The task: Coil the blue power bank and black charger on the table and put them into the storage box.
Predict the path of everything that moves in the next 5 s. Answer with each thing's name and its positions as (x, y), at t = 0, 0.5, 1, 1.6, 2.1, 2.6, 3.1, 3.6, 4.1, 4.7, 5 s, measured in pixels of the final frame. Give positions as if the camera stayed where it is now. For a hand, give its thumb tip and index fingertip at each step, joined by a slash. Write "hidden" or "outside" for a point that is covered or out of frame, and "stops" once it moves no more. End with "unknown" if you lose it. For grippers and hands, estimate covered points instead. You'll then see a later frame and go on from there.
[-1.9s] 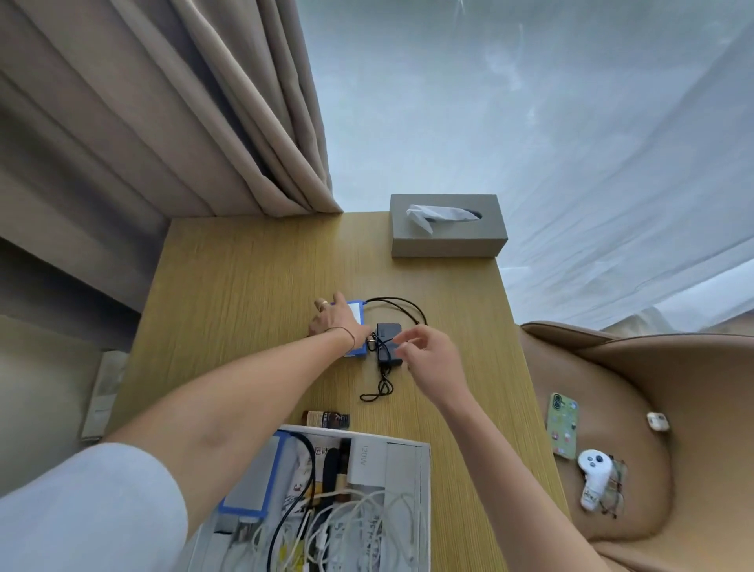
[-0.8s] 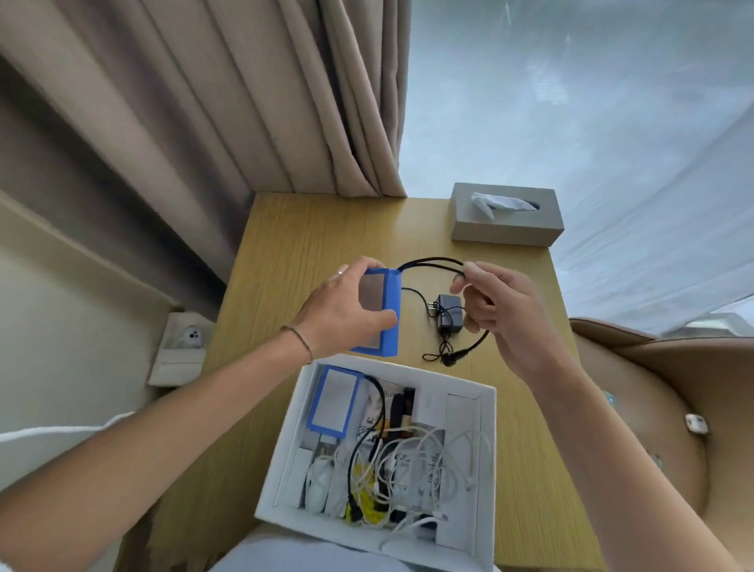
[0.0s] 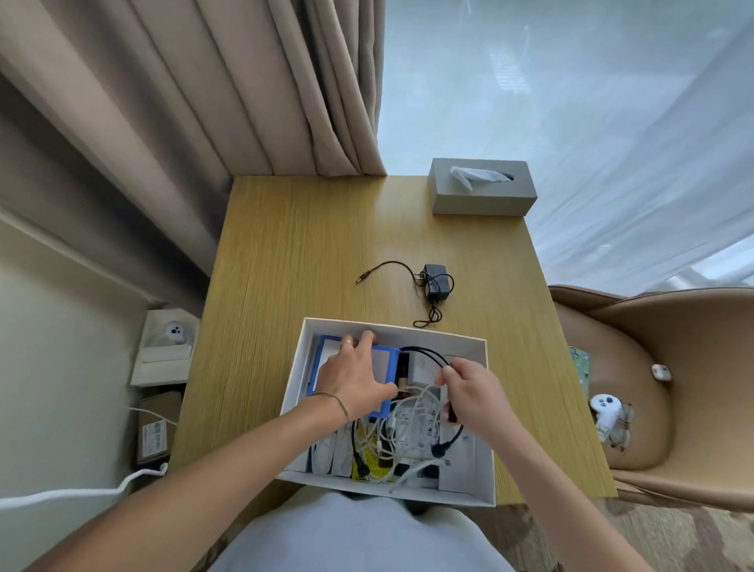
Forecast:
black charger with cord: (436, 281) (436, 281) (436, 281) (441, 276) (445, 274) (436, 246) (356, 254) (368, 286) (385, 306) (361, 337) (351, 372)
left hand: (394, 386)/(372, 343) (399, 387)/(376, 341) (420, 316)/(422, 306) (449, 284)/(433, 262) (455, 293)/(445, 261) (453, 255)/(463, 229) (368, 272)/(379, 241) (364, 312)/(365, 280) (378, 333)/(384, 275) (376, 365)/(365, 335) (361, 386)/(355, 365)
right hand: (451, 367)/(441, 386) (460, 394)/(453, 398) (473, 308)/(467, 315) (492, 288)/(482, 291) (506, 299)/(495, 302) (447, 264)/(439, 257) (436, 269)/(435, 294) (409, 274)/(405, 291) (404, 298)/(398, 314) (384, 329)/(384, 356) (371, 345)/(388, 370)

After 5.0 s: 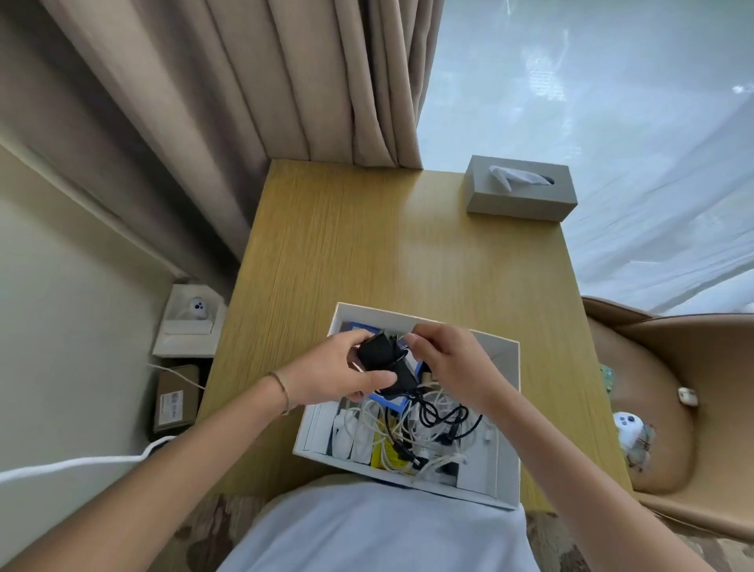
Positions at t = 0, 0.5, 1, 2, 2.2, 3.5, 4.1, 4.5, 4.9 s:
blue power bank with black cable: (394, 394) (394, 394) (394, 394) (394, 394) (394, 394) (394, 394) (394, 394) (394, 394) (423, 373)
black charger with cord: (384, 360) (348, 421) (348, 439) (354, 441) (354, 441) (354, 441) (354, 441) (354, 441) (368, 434)
small brown bottle: hidden hidden hidden (402, 329) (405, 334) (431, 367) (427, 377) (427, 377) (451, 380)
white storage box: (412, 405) (412, 405) (412, 405) (412, 405) (412, 405) (412, 405) (411, 403) (413, 399) (434, 402)
left hand: (395, 375)/(388, 354) (332, 338)/(327, 322) (331, 341)/(328, 324) (333, 334)/(334, 328) (332, 332)/(333, 326) (332, 334)/(334, 330) (327, 363)/(310, 394) (329, 360)/(314, 393) (347, 344)/(326, 372)
right hand: (406, 336)/(422, 362) (354, 383)/(380, 394) (343, 400)/(362, 411) (420, 322)/(415, 326) (411, 327)/(421, 335) (430, 362)/(443, 381) (503, 399)/(524, 433) (509, 401)/(525, 437) (541, 421)/(555, 465)

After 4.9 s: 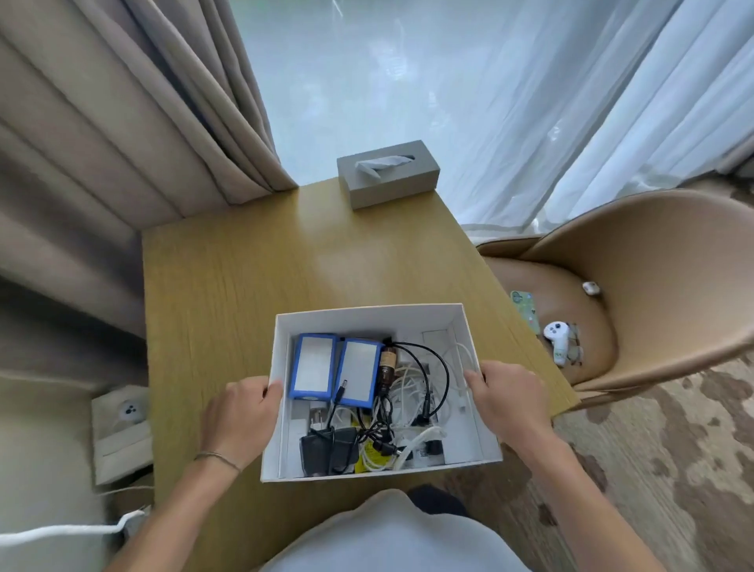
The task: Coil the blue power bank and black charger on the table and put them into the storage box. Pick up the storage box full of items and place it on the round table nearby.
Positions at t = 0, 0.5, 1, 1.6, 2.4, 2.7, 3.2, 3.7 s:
blue power bank with black cable: (358, 372) (428, 442) outside hidden hidden hidden hidden hidden
black charger with cord: (329, 452) (358, 505) outside outside hidden hidden hidden hidden
small brown bottle: (386, 366) (463, 454) outside hidden hidden hidden hidden hidden
white storage box: (377, 393) (437, 491) outside hidden hidden hidden hidden hidden
left hand: (274, 379)/(261, 416) (345, 397)/(316, 432) outside unknown
right hand: (468, 365)/(490, 396) (575, 533)/outside outside unknown

